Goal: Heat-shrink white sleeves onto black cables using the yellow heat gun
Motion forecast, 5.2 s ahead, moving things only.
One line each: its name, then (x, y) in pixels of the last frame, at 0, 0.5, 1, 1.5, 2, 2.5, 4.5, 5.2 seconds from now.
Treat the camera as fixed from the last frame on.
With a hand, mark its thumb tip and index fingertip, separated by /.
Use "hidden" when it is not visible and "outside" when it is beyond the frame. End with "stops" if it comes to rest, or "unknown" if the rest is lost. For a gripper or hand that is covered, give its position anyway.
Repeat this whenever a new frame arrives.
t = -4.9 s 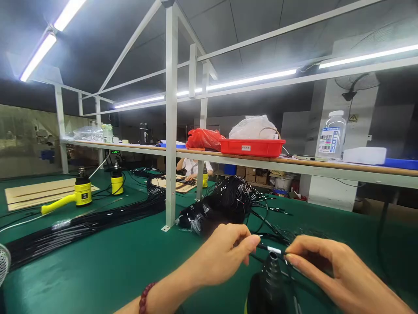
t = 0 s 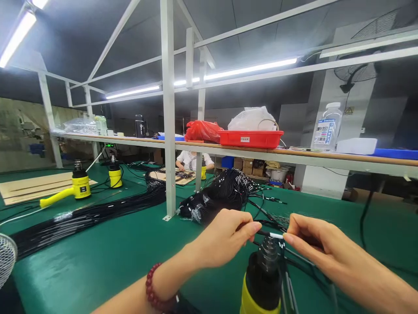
black cable with white sleeve: hidden hidden hidden hidden hidden hidden (175, 292) (221, 270)
left hand: (260, 222)/(252, 244) (260, 225)/(254, 236) (260, 219)/(253, 237) (260, 225)/(254, 233) (260, 224)/(254, 238) (258, 217)/(253, 238) (177, 288)/(174, 288) (207, 239)/(200, 242)
right hand: (281, 230)/(299, 250) (279, 229)/(295, 247) (281, 228)/(293, 251) (282, 231)/(287, 249) (281, 231)/(289, 250) (284, 233)/(290, 253) unknown

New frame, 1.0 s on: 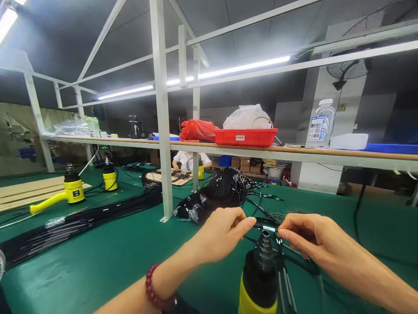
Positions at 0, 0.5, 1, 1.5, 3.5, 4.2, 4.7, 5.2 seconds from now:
black cable with white sleeve: hidden hidden hidden hidden (173, 295) (216, 271) (274, 232) (269, 230)
left hand: (254, 218)/(248, 237) (254, 224)/(249, 233) (255, 223)/(249, 237) (253, 216)/(247, 237) (174, 291)/(172, 291) (202, 241)/(194, 244) (271, 231)/(256, 236) (252, 218)/(244, 234)

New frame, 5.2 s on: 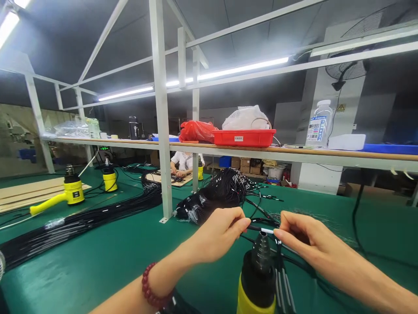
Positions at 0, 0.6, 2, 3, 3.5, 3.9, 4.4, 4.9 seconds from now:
black cable with white sleeve: (266, 230) (264, 229) (263, 228) (265, 232) (290, 238) (310, 263) hidden hidden
black cable with white sleeve: hidden hidden hidden hidden hidden (180, 304) (215, 284) (269, 238)
left hand: (250, 218)/(242, 234) (249, 224)/(246, 228) (251, 221)/(248, 236) (251, 220)/(246, 237) (209, 249)/(211, 247) (172, 293)/(179, 304) (195, 254)/(193, 266) (270, 241)/(255, 244)
right hand: (273, 226)/(291, 243) (271, 227)/(284, 245) (273, 231)/(283, 249) (275, 232)/(291, 254) (306, 234)/(305, 240) (325, 264)/(320, 275) (315, 232)/(315, 234) (287, 247)/(284, 264)

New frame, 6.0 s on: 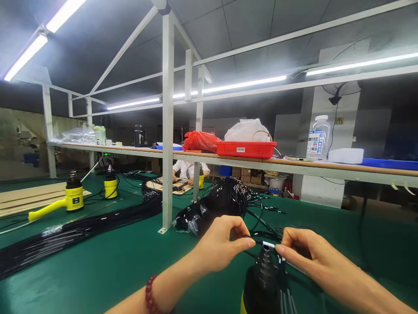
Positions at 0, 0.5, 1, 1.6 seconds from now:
left hand: (256, 242)/(251, 245) (253, 233)/(247, 256) (254, 238)/(248, 245) (253, 239)/(250, 239)

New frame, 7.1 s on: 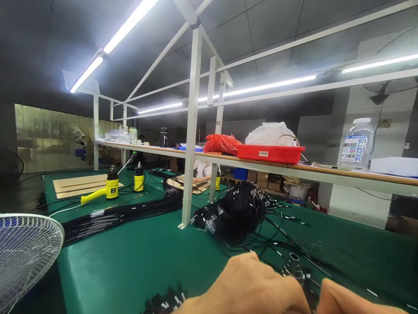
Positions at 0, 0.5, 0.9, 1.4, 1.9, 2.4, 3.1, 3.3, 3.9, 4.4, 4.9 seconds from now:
black cable with white sleeve: hidden (303, 289) (305, 260) (301, 258) (297, 251) (297, 252) (298, 250) (297, 253) (296, 252) (296, 251) (296, 255)
left hand: outside (304, 303)/(297, 297) (281, 250)/(272, 274) (281, 243)/(274, 268) (282, 241)/(273, 253) (282, 245)/(275, 247) (280, 236)/(275, 255) (280, 238)/(275, 259) (279, 243)/(276, 250) (280, 243)/(276, 251) (280, 238)/(276, 264)

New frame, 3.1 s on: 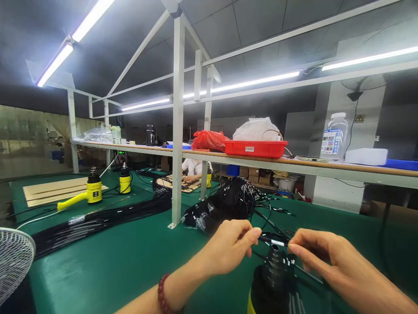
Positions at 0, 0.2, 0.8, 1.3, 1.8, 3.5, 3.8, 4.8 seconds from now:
black cable with white sleeve: hidden hidden hidden hidden hidden outside (184, 312) outside
left hand: (261, 230)/(257, 250) (261, 232)/(257, 254) (260, 238)/(258, 244) (262, 238)/(258, 245) (261, 232)/(257, 258) outside (176, 299)/(174, 299) outside

